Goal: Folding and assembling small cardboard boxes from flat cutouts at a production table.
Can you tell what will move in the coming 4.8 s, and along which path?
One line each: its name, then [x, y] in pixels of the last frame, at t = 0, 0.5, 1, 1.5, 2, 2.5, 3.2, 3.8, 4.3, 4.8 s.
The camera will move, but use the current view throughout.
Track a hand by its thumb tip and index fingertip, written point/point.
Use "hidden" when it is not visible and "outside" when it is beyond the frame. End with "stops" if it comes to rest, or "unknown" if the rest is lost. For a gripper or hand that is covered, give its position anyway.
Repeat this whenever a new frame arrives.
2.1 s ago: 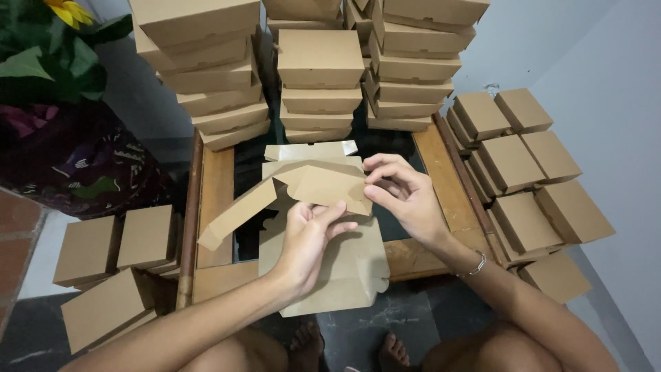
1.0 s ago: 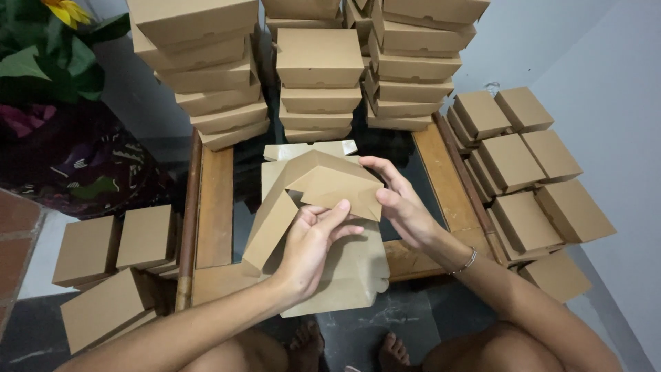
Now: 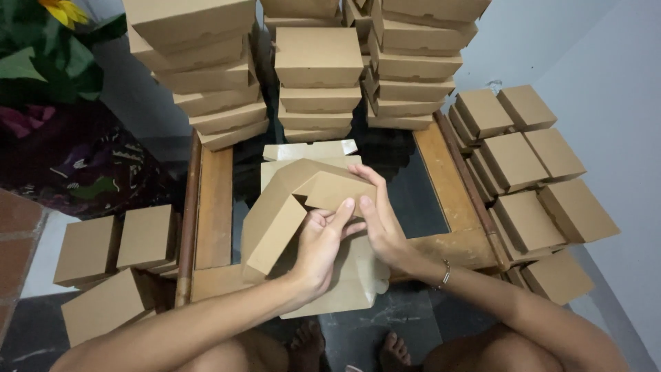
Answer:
brown cardboard box cutout: [305, 196] [309, 188] [308, 194] [297, 199] [315, 213] [289, 219] [308, 205] [339, 190] [342, 183] [323, 220]
left hand: [357, 185]/[353, 201] [360, 187]/[369, 191] [356, 188]/[358, 201] [351, 202]/[354, 225] [361, 251]/[340, 273] [323, 266]/[324, 255] [337, 260]/[344, 229] [338, 250]/[362, 219] [370, 236]/[370, 200] [373, 226]/[374, 228]
right hand: [366, 195]/[358, 165] [383, 189]/[355, 169] [358, 199]/[352, 169] [360, 195]/[350, 201] [362, 207]/[342, 203] [381, 224]/[351, 232] [371, 216]/[342, 216] [373, 192]/[360, 202] [362, 196]/[362, 199] [353, 213]/[351, 209]

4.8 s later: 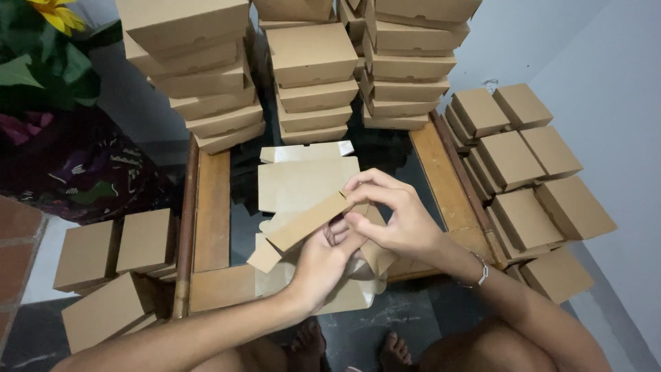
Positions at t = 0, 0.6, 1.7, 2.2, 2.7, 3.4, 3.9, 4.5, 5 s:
brown cardboard box cutout: [318, 222] [316, 216] [327, 209] [323, 210] [323, 208] [324, 210] [325, 211] [326, 210] [329, 205]
left hand: [369, 227]/[370, 229] [355, 218]/[353, 191] [357, 223]/[351, 219] [354, 220]/[348, 211] [347, 213]/[347, 194] [353, 214]/[350, 199] [360, 215]/[363, 203] [358, 203]/[367, 201] [358, 196]/[373, 206]
right hand: [348, 215]/[346, 210] [351, 202]/[342, 204] [357, 200]/[350, 199] [356, 207]/[345, 200] [367, 196]/[355, 185] [360, 210]/[352, 190] [360, 208]/[357, 188] [362, 204]/[356, 190] [365, 200]/[358, 185]

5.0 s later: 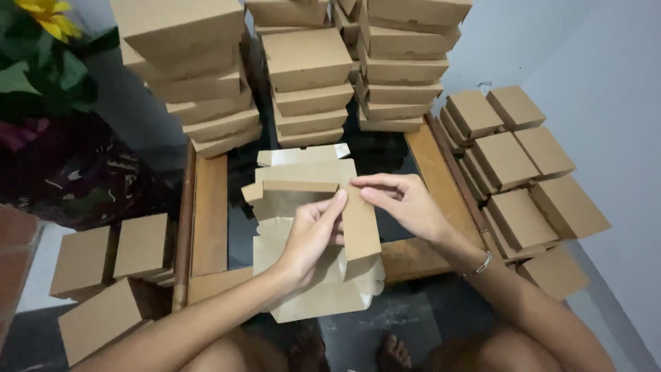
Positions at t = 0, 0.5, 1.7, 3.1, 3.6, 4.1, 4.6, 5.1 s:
brown cardboard box cutout: [322, 205] [319, 205] [300, 219] [314, 196] [307, 198] [313, 214] [315, 189] [316, 187]
left hand: [350, 194]/[366, 205] [351, 203]/[360, 198] [349, 250]/[349, 236] [291, 173]/[317, 200] [296, 171]/[315, 194] [300, 161]/[316, 186] [331, 182]/[332, 179] [340, 197]/[335, 186]
right hand: [358, 199]/[351, 185] [354, 201]/[351, 185] [368, 171]/[351, 164] [344, 210]/[347, 177] [342, 225]/[346, 192] [330, 227]/[331, 205] [340, 202]/[339, 181] [345, 192]/[345, 171]

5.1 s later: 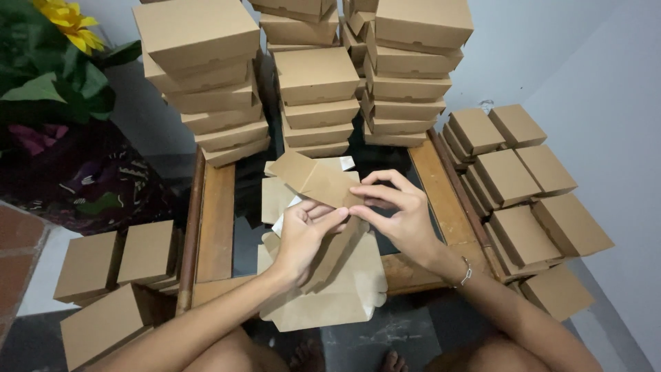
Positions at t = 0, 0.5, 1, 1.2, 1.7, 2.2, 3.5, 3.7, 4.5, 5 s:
brown cardboard box cutout: [322, 202] [321, 198] [319, 196] [319, 195] [321, 193] [320, 193] [325, 193] [324, 194] [336, 199] [334, 200]
left hand: [345, 212]/[340, 200] [342, 201]/[348, 197] [342, 204]/[349, 204] [343, 205]/[348, 202] [344, 205]/[349, 206] [343, 205]/[347, 204] [346, 208]/[346, 211] [345, 206]/[345, 207] [351, 209]/[360, 216] [351, 210]/[358, 225]
right hand: [351, 207]/[351, 187] [351, 207]/[355, 189] [351, 207]/[356, 192] [350, 207]/[356, 192] [355, 205]/[365, 194] [356, 200]/[369, 192] [359, 200]/[368, 193] [361, 198]/[369, 189] [386, 214]/[367, 154] [369, 223]/[368, 161]

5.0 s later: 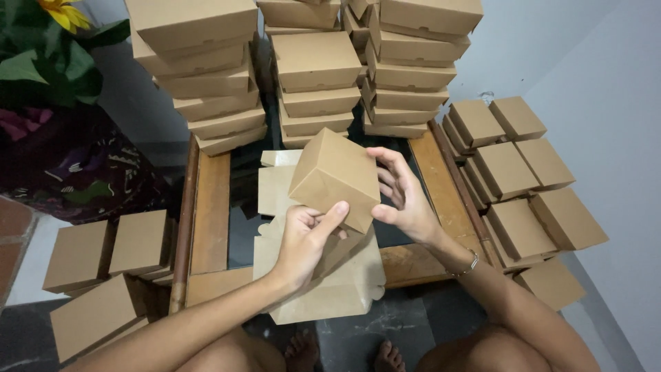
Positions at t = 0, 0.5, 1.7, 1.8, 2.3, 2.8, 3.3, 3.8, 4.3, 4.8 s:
brown cardboard box cutout: [334, 192] [334, 196] [348, 206] [349, 217] [352, 229] [348, 194] [324, 199] [324, 200] [319, 195] [316, 194]
left hand: [351, 202]/[358, 218] [350, 204]/[349, 232] [377, 261]/[384, 263] [358, 268]/[366, 278] [332, 280]/[329, 288] [329, 237]/[342, 219] [359, 226]/[354, 209] [376, 228]/[366, 213] [355, 214]/[354, 208] [353, 210]/[354, 207]
right hand: [369, 217]/[368, 152] [361, 228]/[364, 157] [439, 169]/[368, 148] [433, 157]/[369, 152] [371, 186]/[364, 174] [393, 170]/[399, 151] [347, 212]/[351, 177] [359, 213]/[364, 186] [367, 216]/[374, 199] [368, 208]/[367, 202]

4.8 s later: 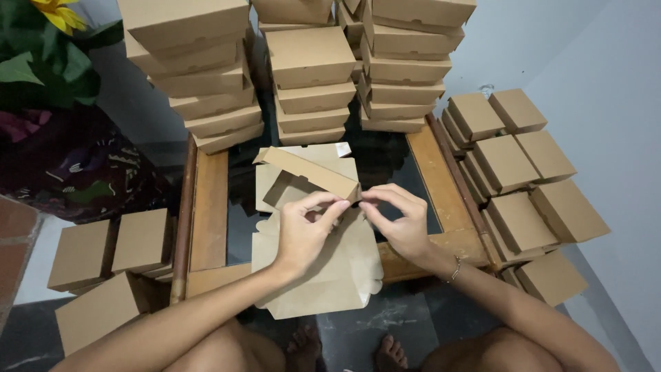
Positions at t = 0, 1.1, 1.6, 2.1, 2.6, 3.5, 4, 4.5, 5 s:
brown cardboard box cutout: [310, 188] [311, 183] [310, 190] [309, 192] [310, 195] [310, 189] [306, 215] stops
left hand: [347, 203]/[348, 201] [340, 201]/[339, 208] [342, 206]/[338, 213] [346, 210]/[347, 206] [345, 199]/[350, 200] [339, 204]/[347, 194] [343, 216]/[343, 205] stops
right hand: [362, 201]/[361, 196] [359, 206]/[356, 203] [362, 205]/[358, 200] [363, 197]/[360, 196] [363, 199]/[358, 200] [363, 196]/[357, 198] [360, 202]/[354, 202] [355, 207]/[352, 206] [356, 207]/[350, 208]

